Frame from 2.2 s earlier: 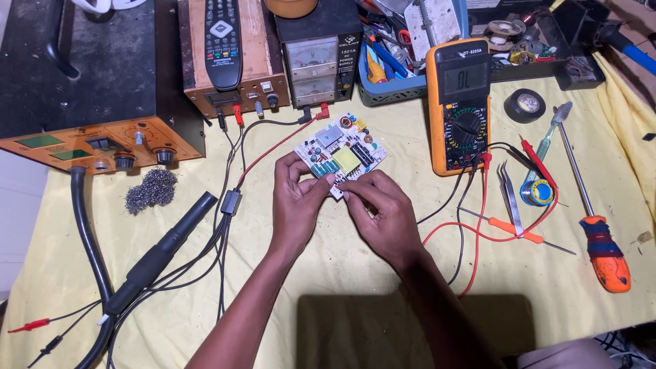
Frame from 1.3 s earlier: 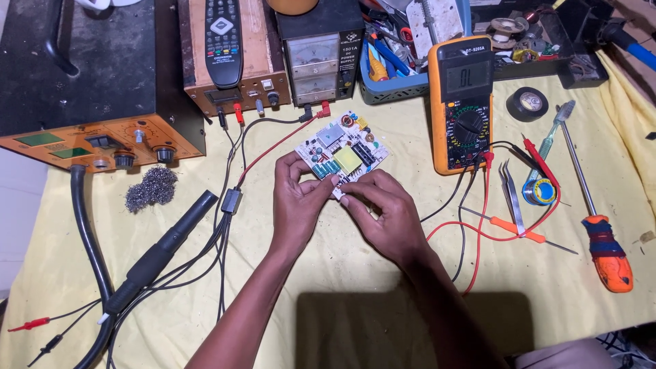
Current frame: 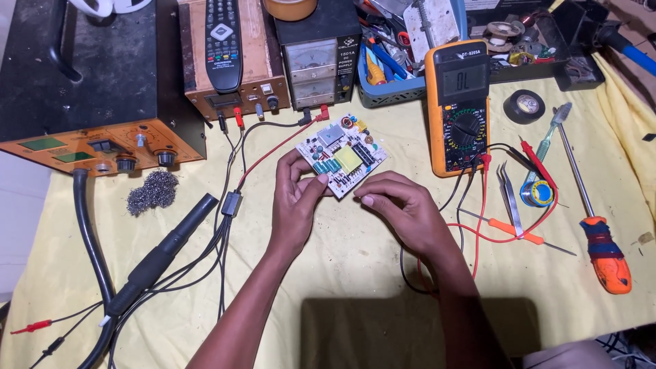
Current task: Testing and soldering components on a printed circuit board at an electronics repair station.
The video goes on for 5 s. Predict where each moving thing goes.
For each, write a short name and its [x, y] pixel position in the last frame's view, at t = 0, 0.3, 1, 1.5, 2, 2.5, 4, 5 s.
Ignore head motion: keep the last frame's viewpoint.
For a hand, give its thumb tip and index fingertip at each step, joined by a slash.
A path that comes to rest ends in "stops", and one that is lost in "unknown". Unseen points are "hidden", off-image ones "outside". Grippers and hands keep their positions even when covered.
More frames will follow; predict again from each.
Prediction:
right hand: [362, 201]/[352, 193] [361, 195]/[354, 183] [347, 194]/[347, 179] [341, 191]/[337, 183] [336, 188]/[329, 183] [335, 189]/[331, 184] [337, 201]/[336, 187] [338, 199]/[338, 189]

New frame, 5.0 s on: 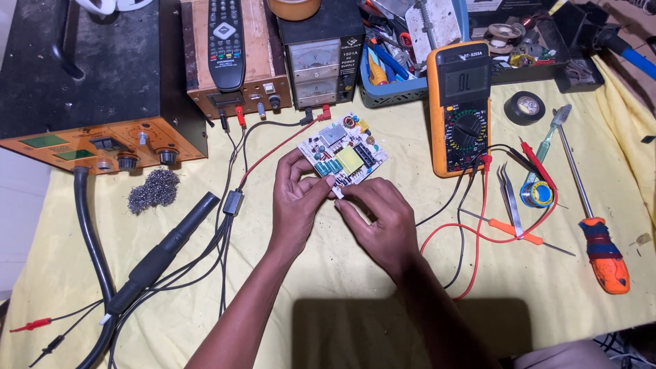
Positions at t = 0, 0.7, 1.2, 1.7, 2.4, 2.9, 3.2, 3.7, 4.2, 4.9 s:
printed circuit board: [343, 155] [343, 156] [343, 155] [344, 153] [347, 153] [359, 155] [359, 152] [366, 151] [371, 149] [374, 128]
left hand: [333, 178]/[308, 148] [333, 178]/[308, 148] [333, 177]/[308, 148] [333, 179]/[308, 149] [324, 176]/[313, 151] [325, 190]/[338, 157] [338, 196]/[360, 168] [343, 190]/[366, 173] [356, 180]/[375, 163] [357, 123]/[379, 107]
right hand: [340, 199]/[341, 189] [336, 199]/[340, 183] [334, 202]/[344, 178] [338, 196]/[334, 181] [345, 193]/[343, 177] [350, 192]/[347, 176] [350, 195]/[359, 168] [354, 192]/[380, 157] [363, 185]/[395, 143] [396, 123]/[383, 112]

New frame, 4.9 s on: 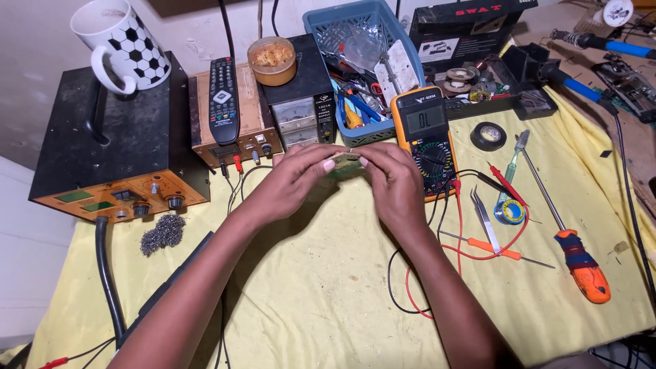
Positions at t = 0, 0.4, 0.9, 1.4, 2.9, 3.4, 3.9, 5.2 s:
printed circuit board: [345, 164] [347, 222] [347, 239] [349, 235] stops
left hand: [329, 161]/[348, 147] [319, 204]/[336, 194] [322, 217]/[338, 215] [314, 221]/[333, 215] [312, 219]/[331, 212] stops
right hand: [364, 159]/[353, 150] [359, 192]/[349, 189] [356, 210]/[348, 207] [441, 242]/[440, 227] [446, 236]/[439, 226] [447, 235]/[439, 227] [447, 236]/[441, 226] [642, 34]/[637, 42]

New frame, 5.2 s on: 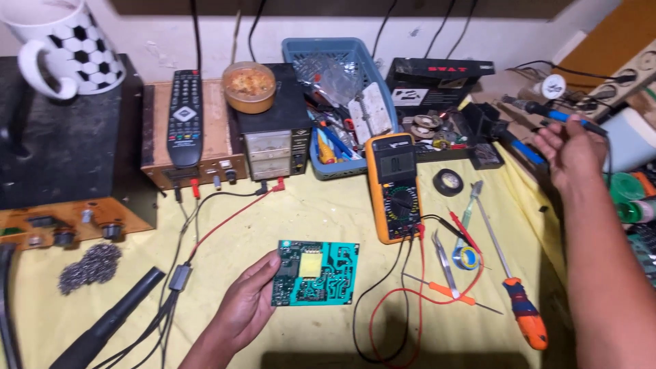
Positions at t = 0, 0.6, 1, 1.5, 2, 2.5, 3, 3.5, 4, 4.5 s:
blue-handled soldering iron: [551, 113] [544, 112] [545, 110] [519, 213] [360, 274] [353, 280] [351, 283] [350, 284] [358, 279] [352, 281]
right hand: [571, 113]/[567, 119] [569, 117]/[553, 121] [564, 119]/[557, 116] [554, 238]/[545, 222] [376, 276]/[371, 264] [368, 279]/[360, 267] [365, 285]/[360, 272] [364, 288]/[360, 273] [372, 286]/[369, 270] [366, 287]/[361, 271]

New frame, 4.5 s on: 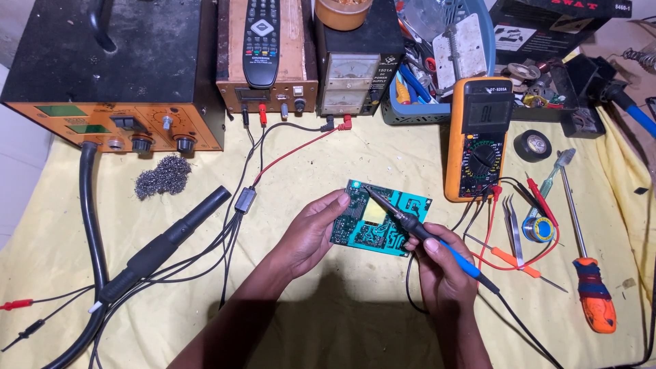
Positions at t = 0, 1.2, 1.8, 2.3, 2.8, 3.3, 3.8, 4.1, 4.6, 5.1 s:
printed circuit board: [380, 217] [357, 189] stops
blue-handled soldering iron: [423, 235] [648, 254] [574, 221] [485, 250] [501, 275] [502, 273] [498, 265] [534, 309] [518, 344] [515, 343]
blue spool of solder wire: [538, 229] [538, 229] [539, 225] [447, 256] [421, 261] stops
left hand: [346, 198]/[363, 190] [315, 180]/[330, 167] [317, 177]/[330, 165] [315, 177]/[331, 165] [315, 178]/[328, 165] [316, 179]/[328, 167] [317, 179]/[329, 168] [317, 179]/[330, 166] stops
right hand: [430, 245]/[425, 227] [605, 253]/[617, 244] [534, 235]/[550, 217] [445, 276]/[455, 258] [460, 290]/[473, 283] [459, 285]/[475, 279] [460, 273]/[473, 271] [540, 341]/[556, 292] [533, 362]/[525, 340] [529, 358]/[521, 337]

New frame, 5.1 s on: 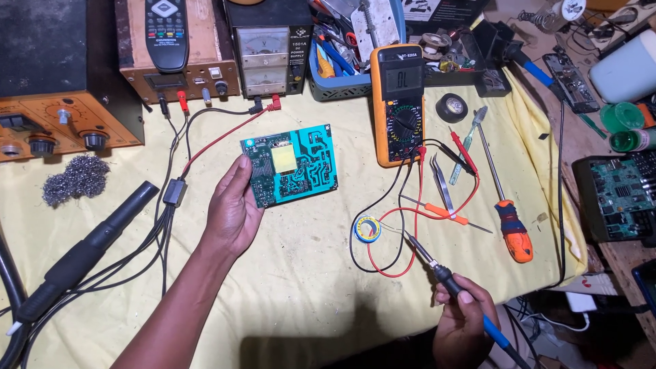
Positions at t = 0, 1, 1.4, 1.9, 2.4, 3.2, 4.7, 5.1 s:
printed circuit board: [289, 165] [289, 166] [291, 166] [306, 177] [311, 182] [313, 183] [315, 186] [309, 183]
blue-handled soldering iron: [451, 285] [450, 284] [458, 278] [374, 237] [351, 215] [348, 213] [350, 216] [429, 259]
left hand: [248, 160]/[263, 146] [248, 160]/[262, 148] [249, 160]/[262, 149] [262, 165]/[278, 158] [267, 168]/[289, 159] [268, 169]/[289, 161] [271, 171]/[291, 161] [266, 167]/[288, 161]
right hand: [462, 295]/[456, 279] [460, 295]/[455, 278] [474, 286]/[459, 268] [383, 251]/[383, 230] [352, 226]/[355, 203] [350, 224]/[352, 203] [354, 228]/[354, 205] [436, 276]/[437, 254]

